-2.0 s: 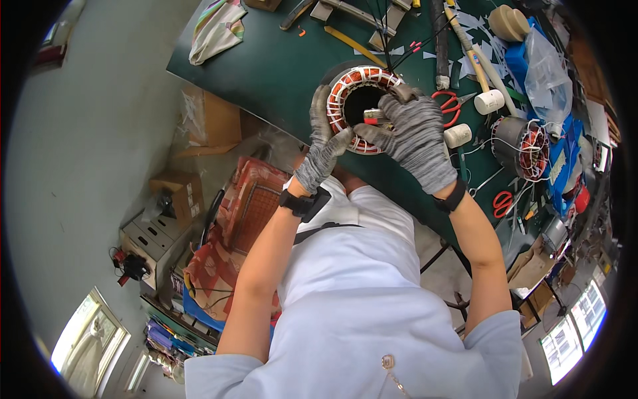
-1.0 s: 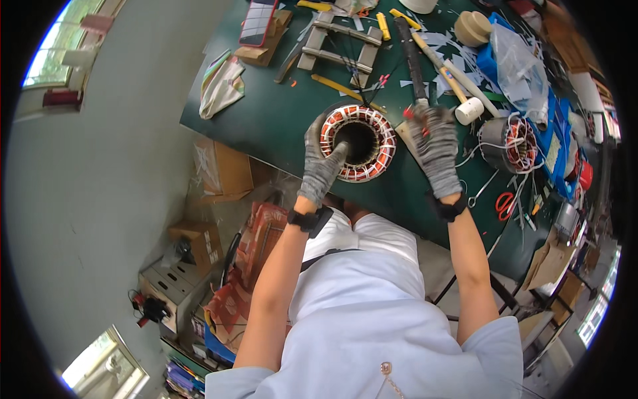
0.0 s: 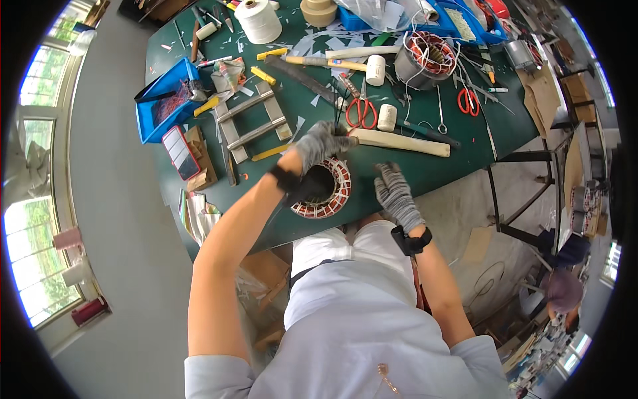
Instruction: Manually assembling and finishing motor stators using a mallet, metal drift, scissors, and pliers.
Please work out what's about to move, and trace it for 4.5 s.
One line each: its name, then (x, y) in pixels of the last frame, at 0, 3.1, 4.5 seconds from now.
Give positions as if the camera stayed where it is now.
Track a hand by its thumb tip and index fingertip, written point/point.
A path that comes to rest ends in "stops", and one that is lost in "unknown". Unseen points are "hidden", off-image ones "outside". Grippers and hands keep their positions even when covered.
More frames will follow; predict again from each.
pale flat wooden stick: (401, 143) (323, 134) (349, 151)
left hand: (351, 148)/(349, 147) (321, 226)/(330, 220) (352, 206)/(346, 194)
right hand: (382, 179)/(380, 165) (318, 127)/(327, 126) (354, 167)/(359, 137)

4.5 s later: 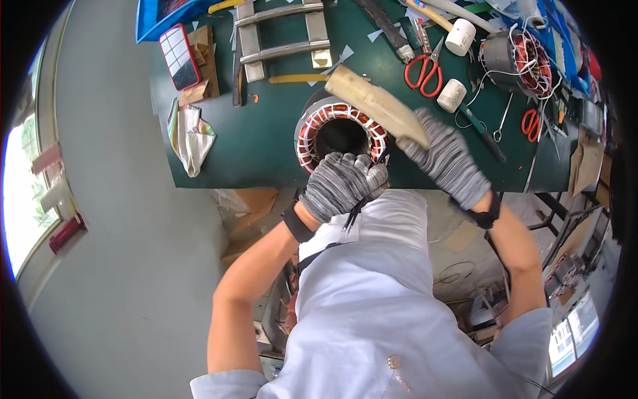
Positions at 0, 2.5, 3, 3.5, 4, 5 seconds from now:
copper-wound stator with black leads: (341, 135) (355, 152) (359, 147) (364, 140) (360, 144) (360, 147)
pale flat wooden stick: (404, 125) (408, 151) (438, 149) (453, 133) (428, 145) (416, 24)
left hand: (377, 184)/(376, 168) (340, 153)/(349, 140) (341, 148)/(349, 142) (351, 151)/(347, 145) (335, 153)/(330, 143) (336, 142)/(332, 142)
right hand: (400, 143)/(418, 108) (411, 154)/(423, 132) (440, 145)/(429, 143) (436, 152)/(432, 145) (416, 160)/(435, 137) (418, 87)/(396, 69)

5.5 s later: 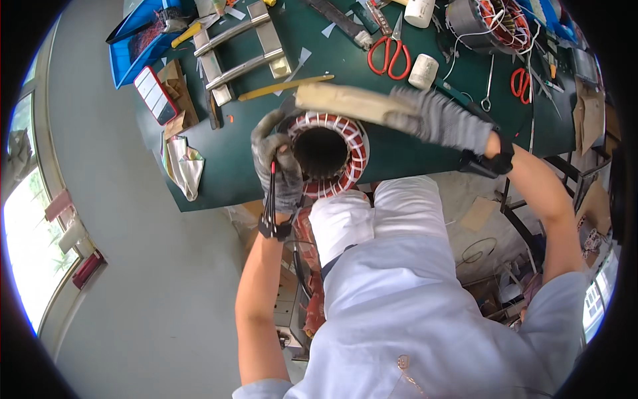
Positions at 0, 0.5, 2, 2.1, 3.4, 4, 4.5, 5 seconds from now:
copper-wound stator with black leads: (323, 153) (316, 145) (309, 148) (312, 143) (329, 140) stops
pale flat wooden stick: (389, 108) (379, 162) (375, 108) stops
thin metal rod with ring end: (489, 83) (489, 83) (489, 83) (480, 80) (521, 133) (403, 168) (339, 153) (388, 175)
left hand: (287, 148)/(284, 140) (275, 147)/(276, 135) (366, 164)/(338, 154) (362, 155)/(334, 148) (352, 185)/(350, 155) (341, 189)/(344, 167) (344, 188)/(346, 165) (351, 189)/(351, 167)
right hand: (386, 113)/(383, 103) (384, 163)/(393, 148) (448, 100)/(449, 91) (457, 97)/(459, 88) (512, 222)/(528, 149) (458, 148)/(462, 133) (390, 111)/(399, 83) (425, 161)/(448, 179)

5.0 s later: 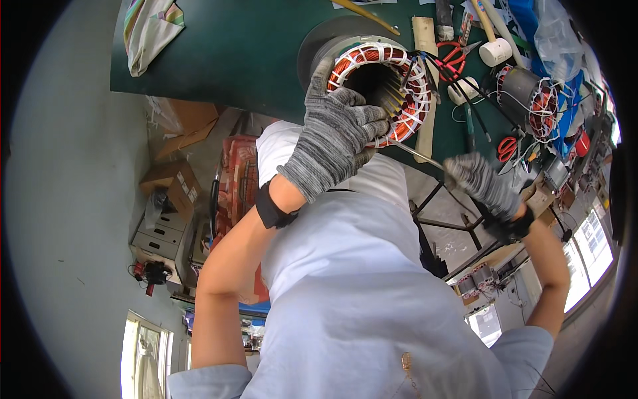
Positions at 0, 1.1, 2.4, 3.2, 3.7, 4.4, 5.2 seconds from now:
copper-wound stator with black leads: (376, 92) (386, 85) (370, 83) (380, 87) (365, 85) (370, 82) (371, 85)
white mallet with green handle: (468, 108) (468, 108) (468, 108) (468, 108) (468, 108) (468, 108) (506, 110)
thin metal rod with ring end: (431, 161) (421, 161) (485, 104) (491, 119) stops
left hand: (367, 148)/(383, 129) (395, 129)/(419, 105) (377, 140)/(389, 117) (413, 46)/(418, 37) (400, 0)/outside (355, 99)/(346, 57) (357, 96)/(352, 72)
right hand: (447, 164)/(451, 187) (414, 215)/(410, 190) (494, 124)/(501, 113) (432, 130)/(429, 127) (441, 111)/(452, 104) (437, 118)/(451, 106) (506, 139)/(511, 123)

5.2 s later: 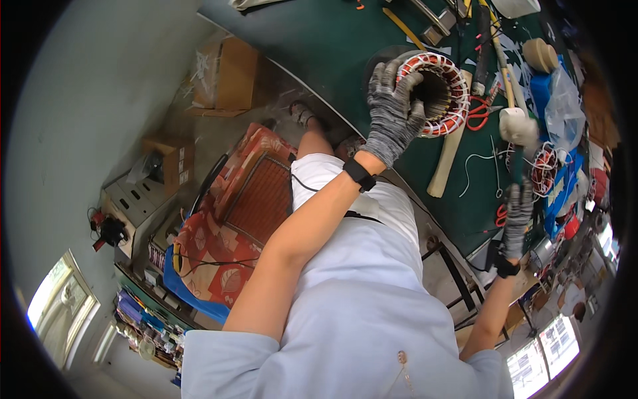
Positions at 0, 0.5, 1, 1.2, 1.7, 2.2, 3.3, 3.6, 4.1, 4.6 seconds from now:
copper-wound stator with black leads: (427, 94) (429, 93) (430, 96) (423, 92) (425, 96) (434, 96) (419, 96) (422, 91) (420, 98) (409, 99)
pale flat wooden stick: (451, 142) (451, 142) (451, 142) (451, 142) (451, 142) (456, 131) (483, 137) (450, 137) (477, 187) (466, 95)
white mallet with green handle: (518, 155) (489, 70) (463, 122) (491, 84) (484, 170) (495, 165) stops
left hand: (411, 101)/(417, 77) (439, 142)/(415, 79) (440, 148)/(394, 77) (435, 144)/(385, 75) (410, 161)/(387, 99) (425, 77)/(421, 50) (392, 52)/(403, 52) (362, 42)/(376, 48) (476, 101)/(468, 75) (426, 148)/(428, 133)
right hand: (511, 192)/(518, 179) (522, 138)/(511, 111) (491, 167)/(481, 145) (486, 156)/(488, 136) (469, 189)/(464, 193) (438, 143)/(457, 140) (467, 168)/(485, 136) (445, 177)/(453, 128) (457, 206)/(467, 194) (467, 101)/(464, 101)

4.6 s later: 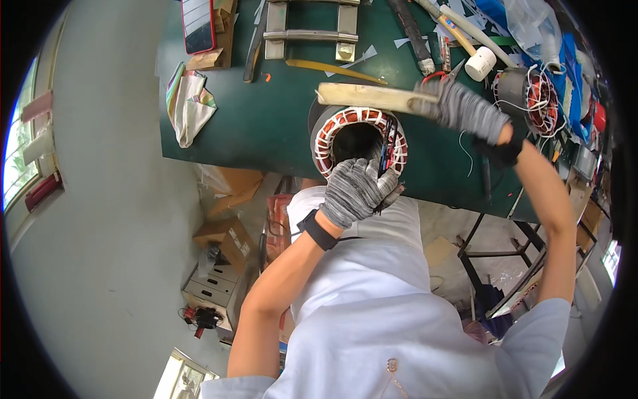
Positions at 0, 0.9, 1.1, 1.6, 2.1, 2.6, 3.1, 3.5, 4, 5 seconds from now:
copper-wound stator with black leads: (357, 146) (352, 138) (354, 139) (367, 138) (365, 125) (354, 118) (360, 121) (372, 128) (368, 138) (367, 143)
pale flat wooden stick: (409, 102) (401, 67) (435, 135) (427, 187) (425, 194) (447, 181) (414, 109) (441, 134) (423, 159) (423, 159)
left hand: (395, 184)/(388, 173) (346, 181)/(356, 177) (370, 180)/(376, 166) (340, 101)/(344, 95) (333, 146)/(329, 138) (342, 162)/(345, 167) (315, 139)/(321, 143) (314, 73)/(313, 100) (352, 170)/(323, 141) (376, 196)/(360, 174)
right hand: (415, 104)/(416, 97) (389, 82)/(405, 70) (422, 136)/(421, 139) (415, 174)/(414, 177) (400, 180)/(410, 171) (427, 140)/(446, 103) (418, 78)/(409, 41) (438, 127)/(446, 116) (451, 100)/(451, 93) (486, 88)/(500, 87)

